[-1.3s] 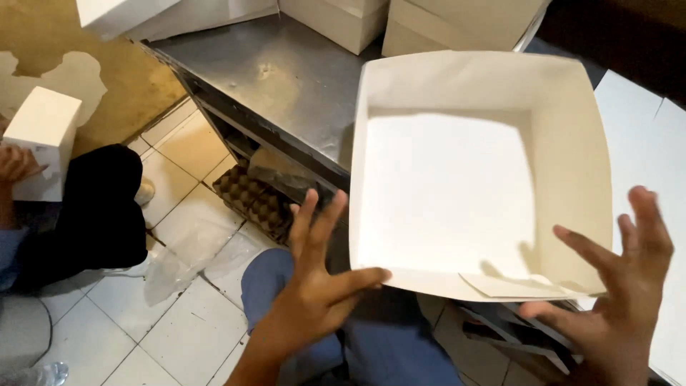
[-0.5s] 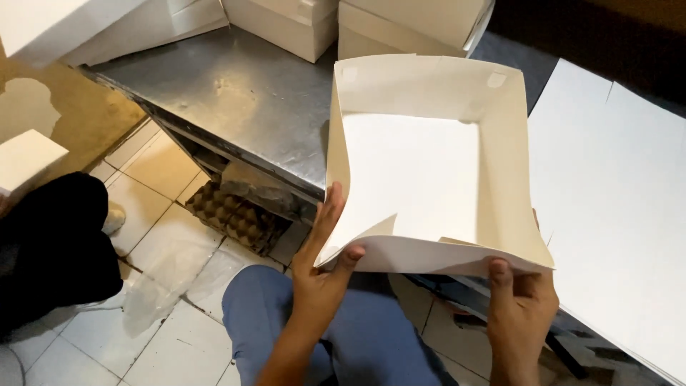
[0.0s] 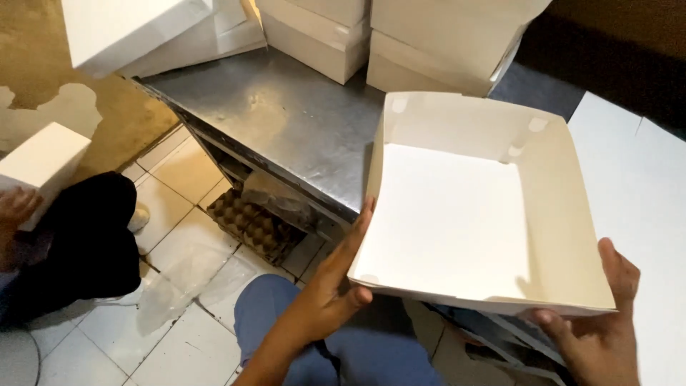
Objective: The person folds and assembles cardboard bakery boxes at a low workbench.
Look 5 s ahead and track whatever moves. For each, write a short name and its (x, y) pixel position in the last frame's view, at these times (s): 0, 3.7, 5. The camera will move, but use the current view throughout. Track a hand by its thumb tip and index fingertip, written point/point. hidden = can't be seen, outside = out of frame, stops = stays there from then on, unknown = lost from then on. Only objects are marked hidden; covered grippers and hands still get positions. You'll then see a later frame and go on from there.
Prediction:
white cardboard box base: (472, 209) (622, 230) (592, 196)
shallow white cardboard lid: (129, 27) hidden (519, 225)
left hand: (358, 284)/(356, 205) (446, 276)/(452, 210) (491, 276)/(463, 217)
right hand: (532, 304)/(593, 245) outside (577, 288)/(580, 232)

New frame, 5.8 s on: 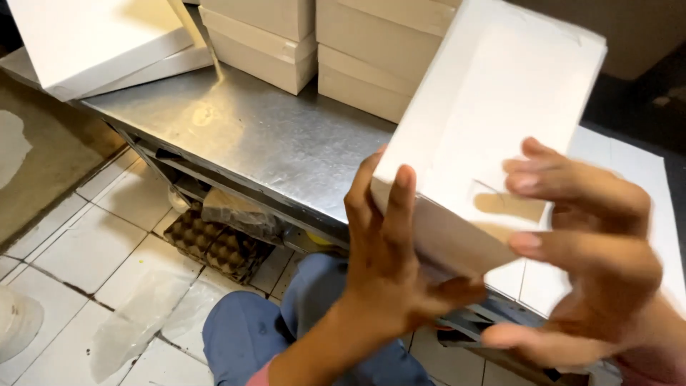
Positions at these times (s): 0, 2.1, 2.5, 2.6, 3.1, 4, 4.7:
white foldable cardboard box blank: (632, 177) (632, 177) (632, 177) (632, 177) outside (536, 224) (383, 264)
left hand: (491, 276)/(405, 180) (407, 323)/(419, 294) (414, 331)/(427, 310) (423, 333)/(438, 312) (506, 302)/(491, 252) (343, 271)/(374, 246) (333, 304)/(314, 260)

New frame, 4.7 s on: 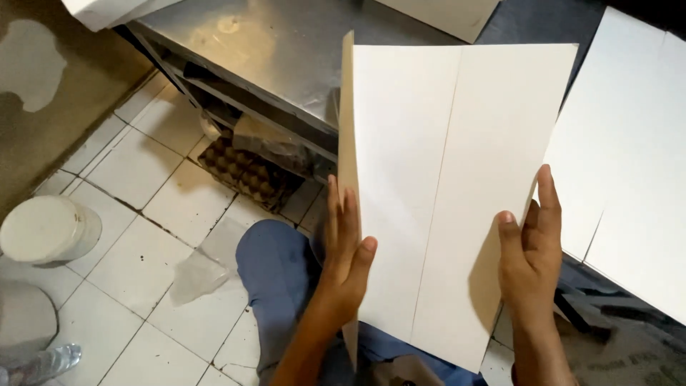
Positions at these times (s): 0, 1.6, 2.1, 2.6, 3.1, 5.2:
white foldable cardboard box blank: (434, 198) (387, 273) (381, 248) (391, 263) (376, 263) (409, 191)
left hand: (373, 239)/(351, 189) (223, 343)/(243, 366) unknown
right hand: (505, 215)/(543, 168) (416, 260)/(463, 182) (448, 271)/(497, 184) (540, 176)/(570, 120) (617, 248)/(584, 249) (512, 315)/(516, 271)

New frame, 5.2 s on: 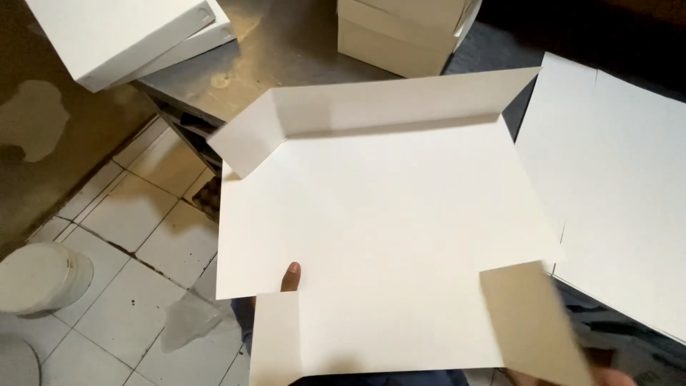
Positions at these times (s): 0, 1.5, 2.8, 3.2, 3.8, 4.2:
white foldable cardboard box blank: (386, 220) (450, 238) (373, 294) (291, 285) (293, 264) (299, 266)
left hand: (305, 379)/(276, 355) (184, 313)/(182, 283) (175, 349)/(226, 310) (168, 234)/(171, 228) (362, 294)/(351, 299) (361, 301)/(363, 294)
right hand: (489, 336)/(491, 291) (488, 293)/(474, 261) (453, 242)/(444, 239) (355, 285)/(342, 255) (385, 322)/(403, 262) (410, 287)/(409, 279)

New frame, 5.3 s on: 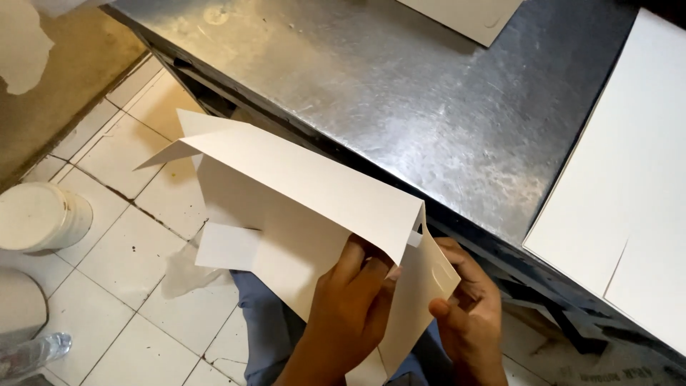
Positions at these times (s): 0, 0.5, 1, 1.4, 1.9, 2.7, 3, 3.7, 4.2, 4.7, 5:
white foldable cardboard box blank: (305, 236) (287, 237) (308, 227) (307, 228) (304, 234) (305, 192) (376, 166) (359, 162) (392, 139) (402, 131) (393, 127)
left hand: (388, 281)/(395, 257) (424, 288)/(423, 247) (406, 278)/(416, 244) (415, 286)/(427, 253) (423, 293)/(418, 251) (405, 340)/(433, 283) (377, 384)/(388, 350) (412, 305)/(409, 304) (398, 293)/(405, 257) (399, 287)/(410, 249) (398, 289)/(410, 247)
right hand: (436, 296)/(426, 250) (433, 273)/(419, 247) (429, 271)/(428, 276) (429, 272)/(430, 280) (433, 273)/(435, 270) (409, 319)/(399, 274) (480, 287)/(469, 262) (467, 279)/(458, 265) (457, 288)/(451, 261) (458, 290)/(455, 251) (459, 283)/(456, 247)

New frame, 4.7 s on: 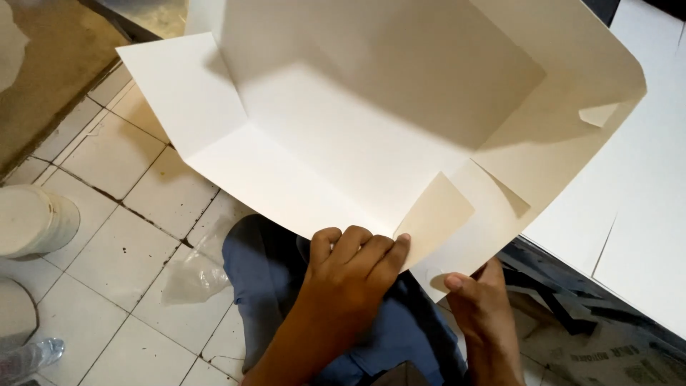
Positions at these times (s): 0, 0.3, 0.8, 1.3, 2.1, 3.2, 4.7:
white foldable cardboard box blank: (391, 118) (382, 114) (393, 104) (414, 102) (388, 126) (328, 171) (296, 265)
left hand: (391, 274)/(401, 235) (391, 275)/(402, 234) (395, 278)/(412, 234) (394, 279)/(410, 240) (425, 302)/(437, 261) (249, 320)/(255, 295) (374, 268)/(372, 237)
right hand: (451, 275)/(448, 237) (451, 268)/(448, 233) (431, 279)/(435, 253) (435, 271)/(433, 265) (455, 282)/(442, 275) (511, 212)/(507, 241) (411, 240)/(405, 226)

